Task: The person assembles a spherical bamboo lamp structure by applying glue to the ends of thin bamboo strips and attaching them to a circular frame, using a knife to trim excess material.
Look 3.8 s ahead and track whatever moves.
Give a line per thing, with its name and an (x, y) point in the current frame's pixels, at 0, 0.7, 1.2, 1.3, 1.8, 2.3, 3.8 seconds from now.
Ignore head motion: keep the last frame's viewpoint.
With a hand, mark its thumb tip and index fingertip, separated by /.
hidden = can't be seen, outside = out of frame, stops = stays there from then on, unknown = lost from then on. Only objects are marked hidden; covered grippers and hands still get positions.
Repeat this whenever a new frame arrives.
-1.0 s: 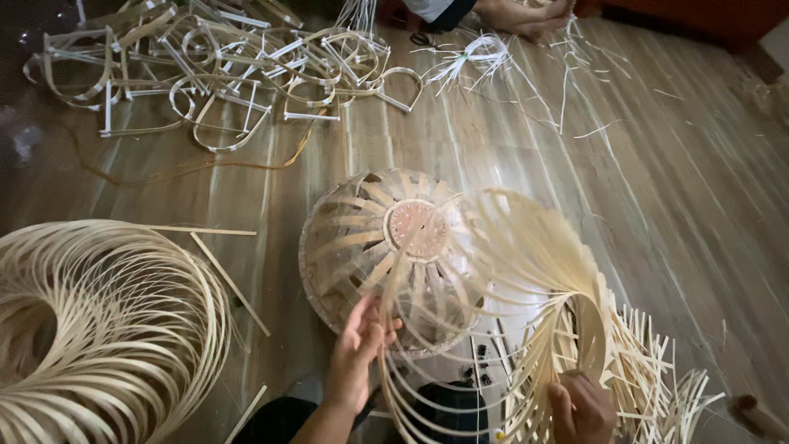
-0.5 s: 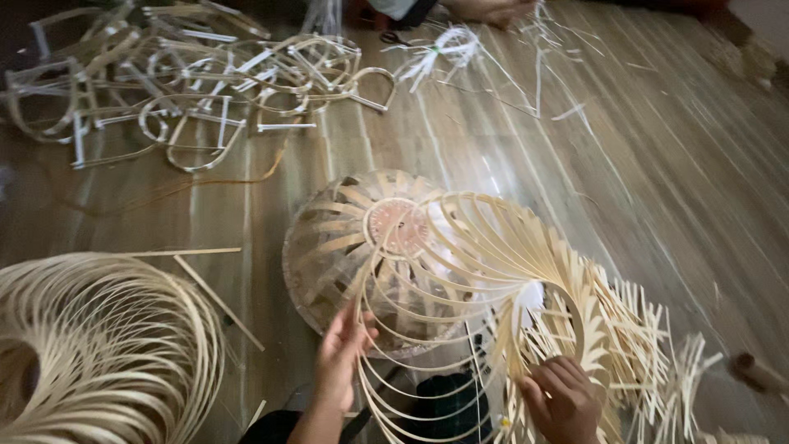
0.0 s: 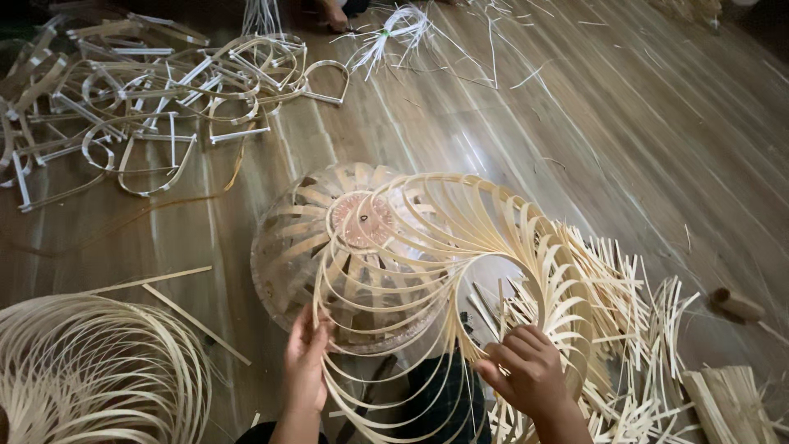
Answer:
spiral bamboo-strip lamp frame: (456, 311) (425, 320) (429, 322) (427, 321) (404, 294) (408, 306) (411, 276)
left hand: (323, 325)/(311, 303) (391, 321)/(394, 306) (385, 317)/(383, 308) (378, 308)/(375, 300) (260, 256)/(271, 248) (283, 345)/(292, 323) (240, 356)/(243, 320)
right hand: (472, 359)/(488, 355) (427, 391)/(457, 381) (421, 395)/(450, 384) (423, 395)/(451, 384) (452, 391)/(458, 360) (482, 338)/(453, 332) (425, 376)/(445, 374)

